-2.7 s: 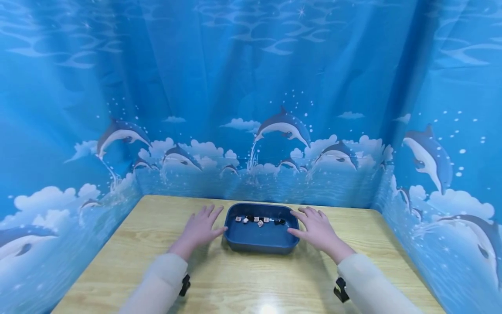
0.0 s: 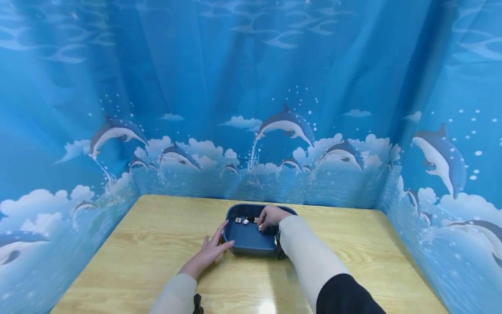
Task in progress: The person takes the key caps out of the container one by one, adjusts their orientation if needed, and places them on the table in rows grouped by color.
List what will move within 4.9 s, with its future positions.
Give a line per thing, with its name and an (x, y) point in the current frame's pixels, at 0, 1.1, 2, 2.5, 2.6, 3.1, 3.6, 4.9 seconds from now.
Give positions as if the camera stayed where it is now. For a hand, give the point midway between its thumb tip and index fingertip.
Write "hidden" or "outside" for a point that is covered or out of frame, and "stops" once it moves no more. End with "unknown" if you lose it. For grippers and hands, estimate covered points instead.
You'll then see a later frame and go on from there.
pale pink keycap: (260, 228) (257, 226) (259, 245) (253, 263) (250, 264) (246, 269) stops
right hand: (259, 229) (258, 226) (254, 246) (249, 264) (248, 267) (244, 270) (241, 269) (257, 254)

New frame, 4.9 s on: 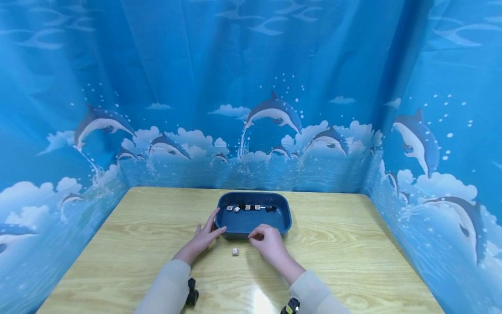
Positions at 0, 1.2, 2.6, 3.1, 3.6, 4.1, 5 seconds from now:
pale pink keycap: (257, 207) (257, 207) hidden hidden hidden (266, 219) (259, 229)
right hand: (248, 239) (258, 205) (260, 217) (263, 220) (263, 219) (265, 221) (256, 232)

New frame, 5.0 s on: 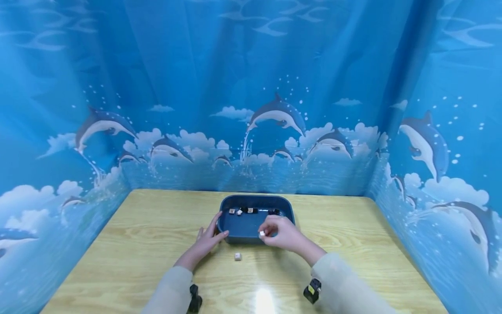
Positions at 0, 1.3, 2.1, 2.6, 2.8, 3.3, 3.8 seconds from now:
pale pink keycap: (262, 234) (247, 256) stops
right hand: (259, 236) (245, 258) (245, 258) (247, 257) (250, 252) (249, 224) (242, 211)

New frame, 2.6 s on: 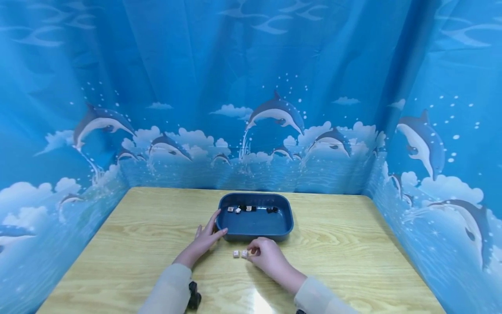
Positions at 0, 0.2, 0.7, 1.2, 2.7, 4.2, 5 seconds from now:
pale pink keycap: (238, 210) (238, 210) (238, 210) (238, 210) hidden (255, 221) (260, 233)
right hand: (246, 255) (248, 250) (247, 222) (241, 209) (234, 217) (251, 223) (257, 234)

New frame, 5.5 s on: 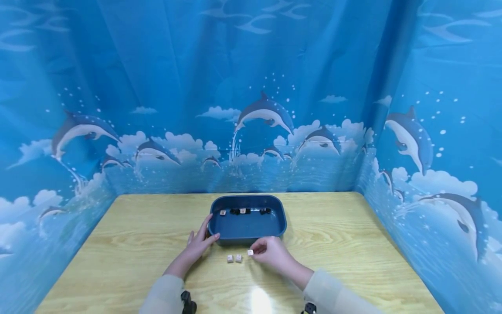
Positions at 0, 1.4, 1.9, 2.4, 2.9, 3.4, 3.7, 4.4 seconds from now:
right hand: (250, 255) (251, 259) (254, 244) (247, 218) (244, 212) (242, 211) (240, 214) (243, 221)

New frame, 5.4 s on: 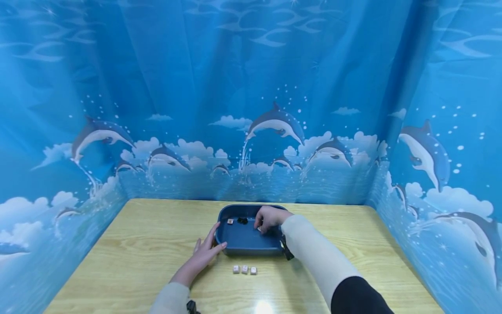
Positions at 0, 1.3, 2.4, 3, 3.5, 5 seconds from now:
pale pink keycap: (260, 229) (264, 234) (261, 262) (263, 269) stops
right hand: (257, 231) (261, 235) (260, 264) (261, 272) (262, 272) (262, 243)

